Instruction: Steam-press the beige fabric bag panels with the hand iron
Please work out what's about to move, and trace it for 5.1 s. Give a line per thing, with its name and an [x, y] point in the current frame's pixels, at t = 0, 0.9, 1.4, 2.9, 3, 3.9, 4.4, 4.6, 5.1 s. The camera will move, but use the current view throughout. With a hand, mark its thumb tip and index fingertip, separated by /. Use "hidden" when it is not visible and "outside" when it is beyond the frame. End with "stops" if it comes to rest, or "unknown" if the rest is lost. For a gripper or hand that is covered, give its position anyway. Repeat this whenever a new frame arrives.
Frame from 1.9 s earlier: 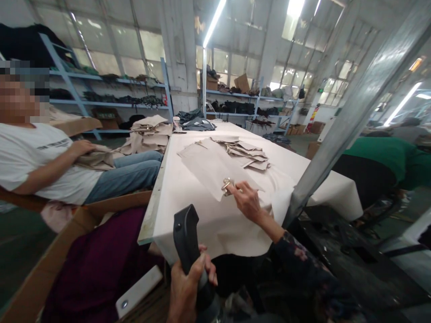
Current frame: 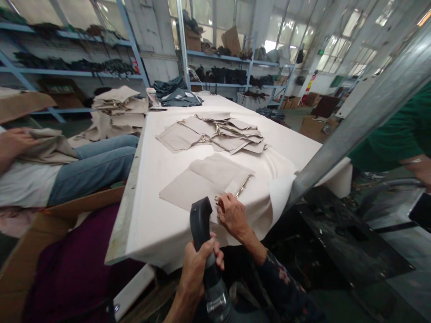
black hand iron: [201, 227] [211, 218] [192, 235] [186, 243] [184, 243] [182, 239] [179, 242] [179, 243] [179, 246]
beige fabric bag panel: [209, 183] [210, 184] [208, 186] [201, 185] [198, 185] [223, 175] [222, 188] [223, 192] [220, 194]
left hand: [216, 235]/[215, 235] [229, 228]/[226, 228] [212, 247]/[208, 244] [206, 256]/[204, 252] [205, 257]/[203, 253] [202, 257]/[203, 251] [199, 249]/[199, 247] [199, 252]/[198, 249] [199, 256]/[198, 252]
right hand: [221, 206]/[219, 204] [230, 206]/[231, 208] [225, 211]/[226, 209] [222, 191]/[225, 200] [215, 190]/[219, 198] [205, 221]/[199, 220] [208, 211]/[213, 226] [210, 220]/[211, 232] [210, 197]/[203, 203]

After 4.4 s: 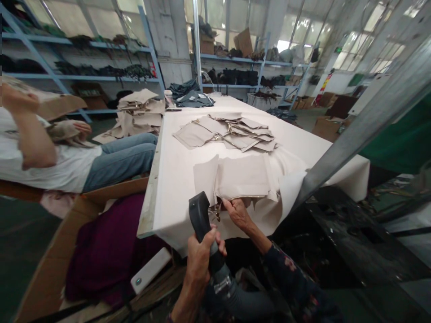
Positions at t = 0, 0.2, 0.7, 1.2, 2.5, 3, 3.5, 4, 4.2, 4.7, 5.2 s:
black hand iron: [200, 220] [200, 221] [201, 222] [192, 228] [216, 234] [224, 239] [220, 244] [225, 250] [216, 251] [204, 244] [205, 235]
beige fabric bag panel: [236, 179] [237, 182] [233, 185] [249, 192] [264, 238] [265, 240] [265, 245] [262, 237] [261, 225] [259, 159] [239, 190]
left hand: [218, 226]/[216, 227] [218, 229]/[216, 228] [218, 231]/[216, 230] [215, 241]/[211, 237] [238, 255]/[235, 248] [245, 265]/[241, 257] [244, 272]/[240, 260] [247, 280]/[241, 267] [242, 281]/[238, 269] [229, 267]/[225, 257] [227, 253]/[223, 247]
right hand: [223, 198]/[227, 212] [225, 206]/[226, 217] [224, 188]/[218, 193] [238, 157]/[235, 162] [240, 197]/[247, 203] [238, 198]/[240, 205] [240, 204]/[243, 212] [243, 189]/[253, 195] [252, 173]/[260, 180] [301, 96]/[296, 103] [267, 179]/[269, 185]

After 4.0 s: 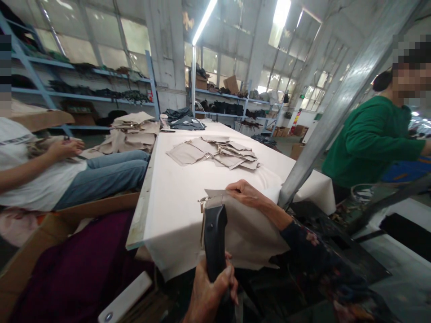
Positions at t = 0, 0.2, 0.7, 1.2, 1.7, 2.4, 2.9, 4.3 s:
black hand iron: [215, 242] [208, 242] [197, 238] [197, 234] [213, 229] [208, 224] [208, 215] [211, 225]
beige fabric bag panel: [244, 231] [244, 223] [241, 171] [226, 201] [224, 198] [224, 205] [222, 204] [195, 228]
left hand: [232, 260]/[227, 258] [228, 261]/[225, 258] [218, 254]/[214, 251] [216, 246]/[212, 245] [230, 241]/[224, 239] [225, 230]/[222, 235] [222, 221]/[222, 226] [229, 236]/[227, 237]
right hand: [229, 194]/[237, 198] [236, 182]/[242, 187] [265, 131]/[263, 135] [249, 190]/[251, 195] [262, 202]/[259, 208] [232, 176]/[228, 175] [225, 174]/[223, 176] [227, 204]/[228, 195]

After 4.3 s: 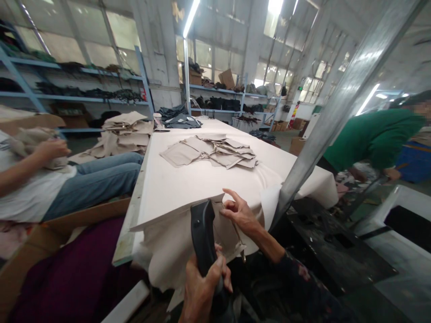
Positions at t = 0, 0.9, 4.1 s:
black hand iron: [203, 238] [213, 258] [179, 251]
left hand: [223, 252]/[222, 250] [239, 285]/[231, 274] [198, 256]/[195, 257]
right hand: [221, 212]/[222, 201] [223, 221]/[222, 229] unknown

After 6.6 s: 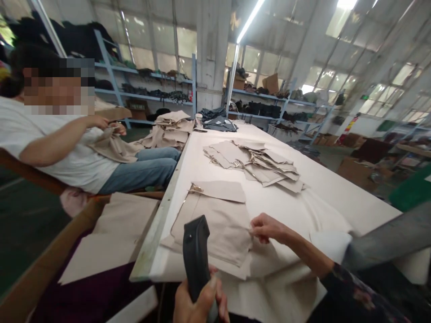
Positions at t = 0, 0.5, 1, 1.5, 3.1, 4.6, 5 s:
black hand iron: hidden [186, 268] [200, 280] [216, 294] outside outside outside
beige fabric bag panel: [215, 224] [212, 236] [211, 288] outside hidden [268, 277] [242, 267]
right hand: [251, 231]/[259, 233] [215, 201]/[209, 203] [229, 216]/[239, 221] [238, 233]/[250, 249] outside [321, 230]/[294, 214] [282, 260]/[290, 276]

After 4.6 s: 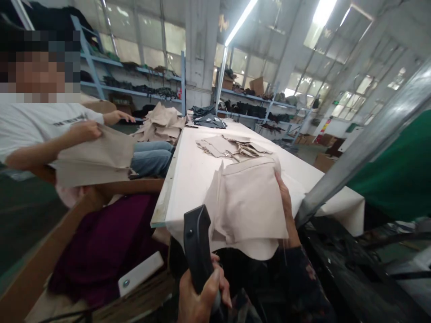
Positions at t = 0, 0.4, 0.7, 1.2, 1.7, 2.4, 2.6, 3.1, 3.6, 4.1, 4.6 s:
black hand iron: [198, 247] [211, 221] [224, 210] [226, 199] [229, 208] [222, 212] [225, 213] [222, 213] [208, 215] [221, 222] [207, 220]
beige fabric bag panel: [246, 205] [230, 210] [231, 208] [233, 211] [237, 223] [223, 237] [224, 239] [220, 241] [217, 231] [213, 236] [250, 154]
left hand: [221, 263]/[218, 260] [231, 233]/[228, 238] [238, 218]/[235, 222] [239, 205]/[236, 209] [242, 217]/[240, 220] [236, 224]/[236, 225] [239, 227]/[238, 228] [239, 227]/[237, 228] [226, 227]/[223, 226] [236, 234]/[234, 234] [229, 233]/[224, 231]
right hand: [274, 173]/[263, 172] [257, 204]/[261, 214] [240, 177]/[241, 171] [232, 178]/[225, 175] [239, 189]/[235, 187] [239, 202]/[231, 198] [236, 205]/[231, 204] [233, 210]/[232, 213] [239, 203]/[242, 208] [237, 206]/[237, 209] [279, 139]/[275, 140]

